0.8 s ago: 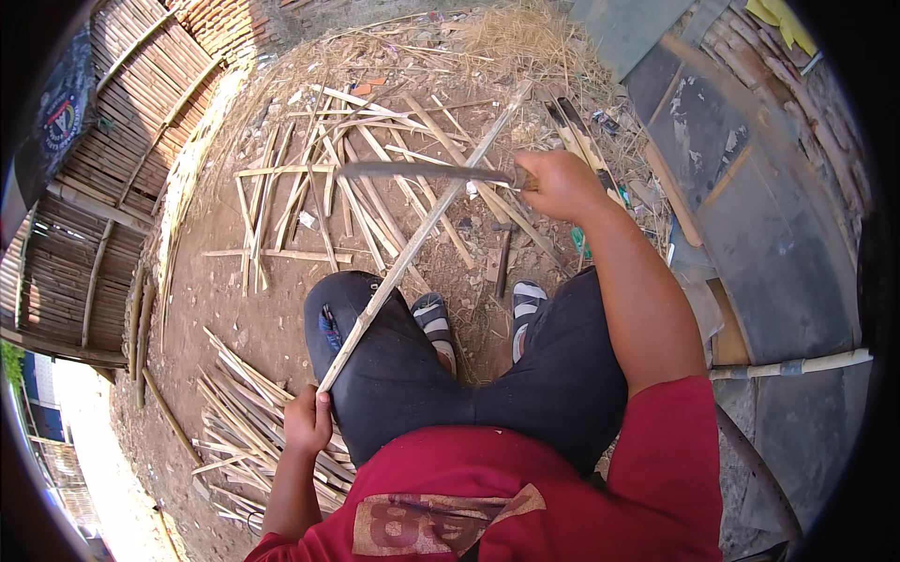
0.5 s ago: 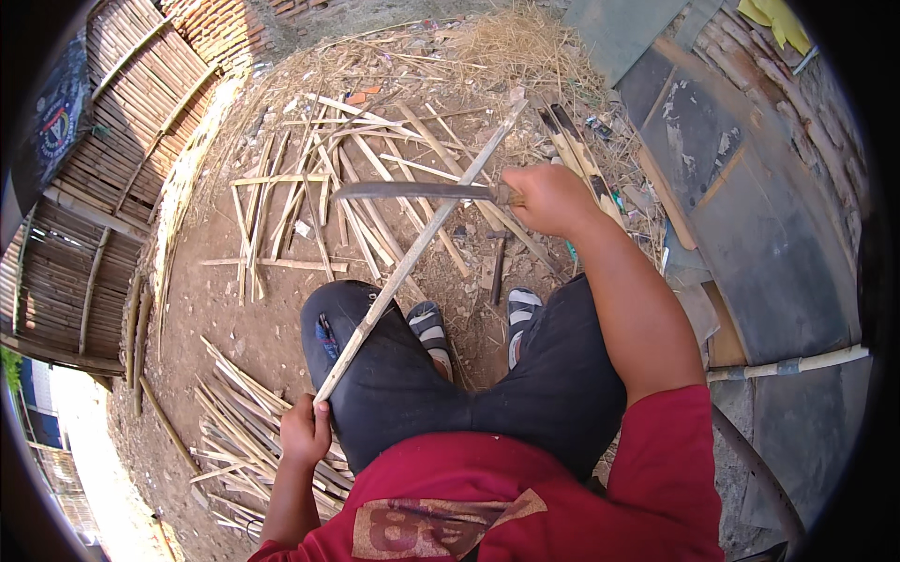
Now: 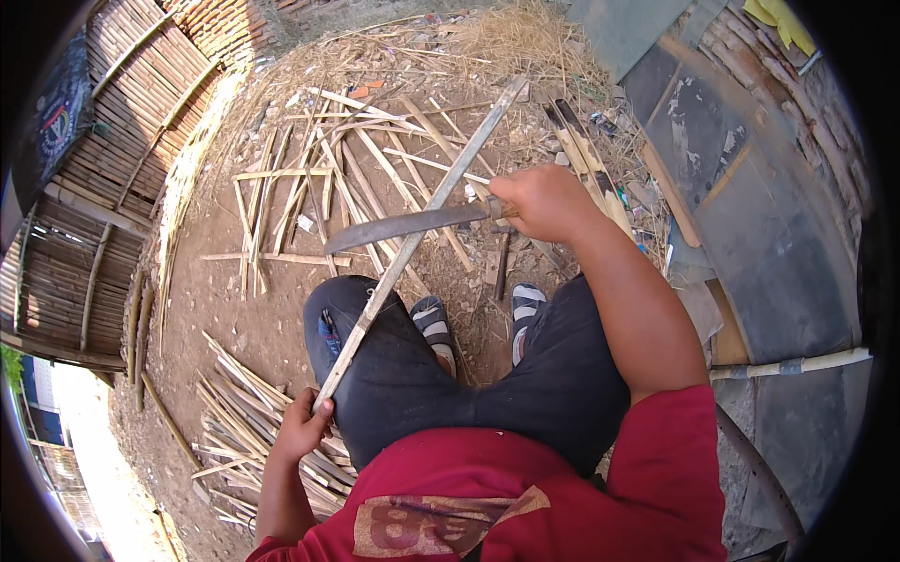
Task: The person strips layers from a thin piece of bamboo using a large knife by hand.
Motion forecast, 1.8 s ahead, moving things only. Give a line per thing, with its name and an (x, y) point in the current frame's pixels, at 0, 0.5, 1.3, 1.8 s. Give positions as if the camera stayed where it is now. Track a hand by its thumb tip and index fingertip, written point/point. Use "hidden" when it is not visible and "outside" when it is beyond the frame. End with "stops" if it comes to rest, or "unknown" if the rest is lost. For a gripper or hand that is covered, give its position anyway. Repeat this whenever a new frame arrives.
large knife: (422, 221) (413, 241) (431, 174) (419, 215)
right hand: (514, 209)/(508, 188) (514, 221)/(513, 204) (526, 197)/(525, 179) (519, 205)/(518, 187)

